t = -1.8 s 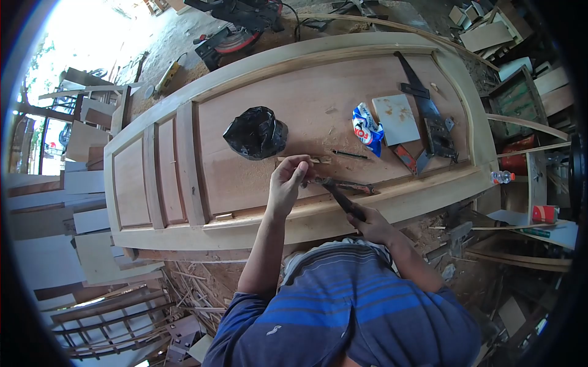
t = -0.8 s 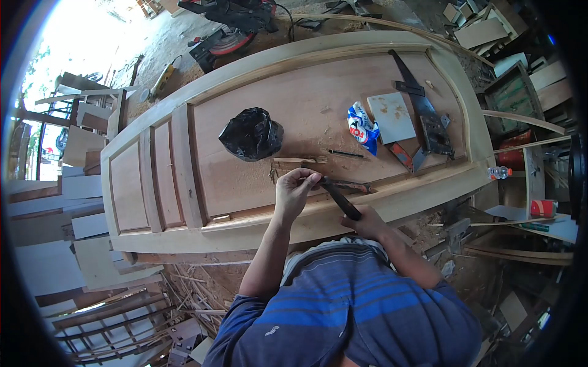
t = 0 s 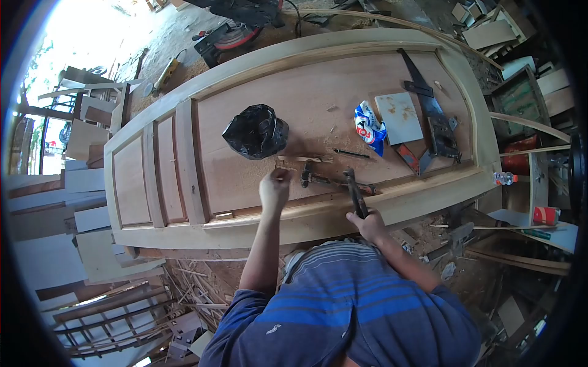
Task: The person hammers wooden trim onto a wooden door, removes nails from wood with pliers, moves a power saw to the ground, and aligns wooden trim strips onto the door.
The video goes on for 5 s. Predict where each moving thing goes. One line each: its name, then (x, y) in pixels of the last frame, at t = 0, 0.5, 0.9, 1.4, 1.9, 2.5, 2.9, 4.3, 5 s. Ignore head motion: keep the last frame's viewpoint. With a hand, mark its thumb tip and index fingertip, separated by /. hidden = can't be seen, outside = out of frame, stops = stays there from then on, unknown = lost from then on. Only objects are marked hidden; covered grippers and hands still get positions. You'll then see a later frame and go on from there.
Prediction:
long black pliers: (356, 194) (370, 184) (359, 182) (337, 193) (344, 211) (343, 217) (340, 214) (344, 136) (344, 136)
left hand: (292, 173)/(287, 172) (332, 129)/(329, 128) (328, 139)/(328, 136) (307, 174)/(314, 171) (318, 199)/(322, 199) (318, 204)/(320, 204) (314, 206)/(318, 205) (274, 174)/(272, 172) (269, 194)/(264, 189)
right hand: (348, 214)/(356, 223) (369, 198)/(365, 211) (361, 196)/(360, 202) (341, 217)/(343, 217) (346, 242)/(348, 229) (336, 249)/(346, 255) (333, 247)/(344, 253) (352, 156)/(357, 139) (281, 169)/(272, 159)

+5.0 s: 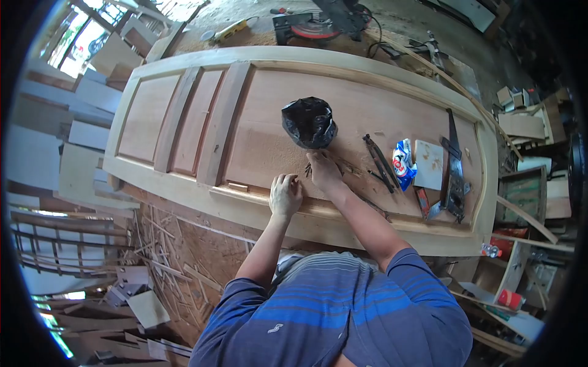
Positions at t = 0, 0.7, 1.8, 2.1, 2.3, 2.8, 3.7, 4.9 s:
claw hammer: (371, 206) (353, 195) (347, 201) (347, 204) (348, 204) (358, 217) (445, 322) (509, 279)
bunch of small nails: (308, 171) hidden (309, 167) (305, 166) (303, 166) (316, 192) (425, 310) hidden
left hand: (299, 183)/(296, 177) (309, 175)/(316, 163) (307, 169)/(308, 164) (307, 168)/(307, 161) (307, 168)/(306, 160) (316, 180)/(318, 184) (430, 303)/(433, 304) (475, 239)/(475, 235)
right hand: (316, 166)/(310, 153) (360, 207)/(363, 195) (350, 216)/(358, 211) (350, 218)/(359, 213) (350, 217)/(357, 213) (356, 230)/(360, 229) (433, 329)/(434, 323) (503, 288)/(502, 285)

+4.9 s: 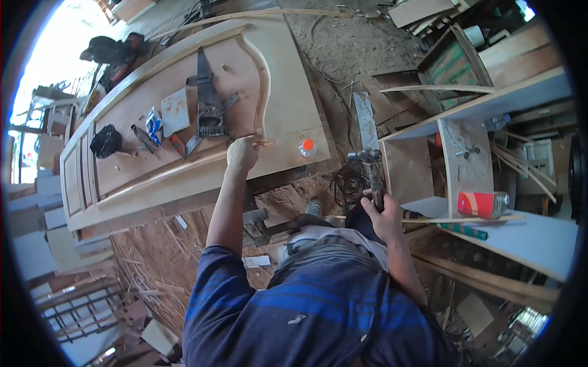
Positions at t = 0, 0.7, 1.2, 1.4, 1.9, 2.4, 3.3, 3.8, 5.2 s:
claw hammer: (374, 178) (277, 132) (274, 133) (275, 133) (292, 40) (291, 19) (294, 0) outside outside
long wooden trim strip: (234, 16) (234, 16) (234, 16) (234, 16) (234, 16) (218, 20) (216, 37) (182, 88) (181, 116)
left hand: (260, 146)/(261, 142) (249, 144)/(243, 143) (248, 147)/(244, 145) (248, 148)/(244, 147) (258, 75)/(246, 80) (288, 4)/(292, 14) (328, 22)/(333, 29) (255, 31)/(265, 36) outside
right hand: (364, 200)/(367, 195) (298, 120)/(281, 115) (295, 117)/(274, 119) (293, 112)/(272, 117) (302, 24)/(297, 21) (304, 8)/(303, 4) outside outside outside

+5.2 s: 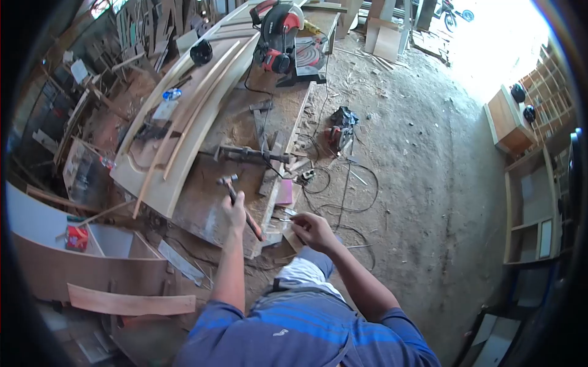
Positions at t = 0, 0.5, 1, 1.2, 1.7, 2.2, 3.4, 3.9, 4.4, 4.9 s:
claw hammer: (239, 205) (266, 145) (241, 123) stops
red and black miter saw: (285, 43) (285, 43) (285, 43) (285, 43) (282, 41) (283, 48) (364, 51) (450, 73) (463, 213) (465, 252)
left hand: (241, 192)/(240, 201) (268, 121)/(268, 130) (243, 101)/(240, 110) (238, 104)/(234, 110) (272, 70)/(281, 78) (267, 71)/(283, 69) (352, 93)/(347, 95) (491, 150)/(459, 142) (447, 274)/(434, 267) (428, 290)/(433, 282)
right hand: (293, 227)/(293, 220) (319, 135)/(316, 132) (296, 21)/(294, 19) outside (277, 0)/(270, 5) (273, 0)/(268, 6) outside (468, 12)/outside (493, 147)/(470, 143) (480, 210)/(467, 205)

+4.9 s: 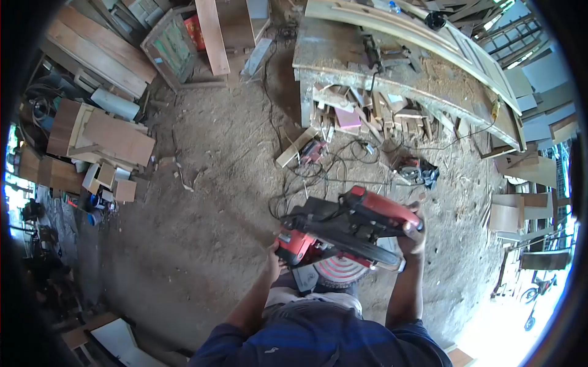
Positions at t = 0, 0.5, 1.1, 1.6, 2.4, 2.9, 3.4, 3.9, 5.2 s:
red and black miter saw: (342, 237) (331, 219) (254, 194) (252, 188) (263, 172) stops
left hand: (274, 238)/(285, 246) (274, 212)/(284, 213) (233, 177)/(241, 181) (235, 175)/(241, 178) (248, 214)/(248, 221) (359, 160)/(363, 163) (369, 66)/(374, 68) (365, 49)/(368, 50) (388, 17)/(385, 14)
right hand: (408, 225)/(406, 214) (384, 227)/(384, 208) (270, 209)/(275, 201) (259, 200)/(264, 190) (305, 231)/(307, 226) (382, 186)/(382, 185) (412, 97)/(412, 98) (404, 55)/(403, 54) (410, 24)/(410, 20)

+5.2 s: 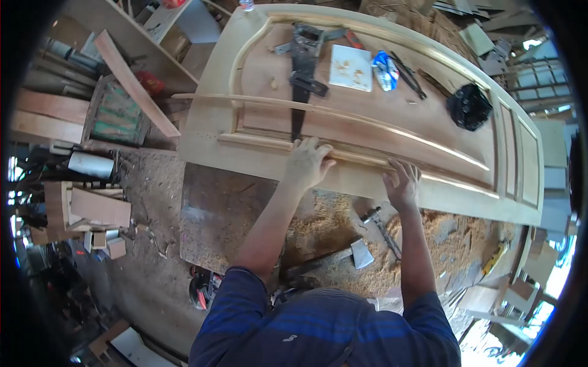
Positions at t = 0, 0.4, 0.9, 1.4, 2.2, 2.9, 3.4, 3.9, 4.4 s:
claw hammer: (385, 233) (385, 233) (385, 233) (385, 233) (385, 233) (420, 252) (475, 216) (486, 210) (486, 210)
wooden trim strip: (363, 158) (359, 160) (361, 159) (373, 162) (387, 167) (411, 177) (474, 195) (487, 189) (487, 184)
left hand: (333, 162)/(329, 149) (337, 160)/(331, 151) (337, 159)/(329, 150) (341, 161)/(336, 154) (343, 165)/(336, 157) (349, 170)/(345, 155) (471, 197)/(471, 194) (488, 178)/(491, 177) (493, 198)/(494, 190)
right hand: (389, 173)/(392, 162) (392, 172)/(394, 162) (392, 172)/(393, 162) (394, 174)/(396, 167) (388, 255)/(392, 250) (418, 272)/(424, 268) (484, 230)/(486, 227) (505, 202)/(507, 199) (503, 200)/(505, 197)

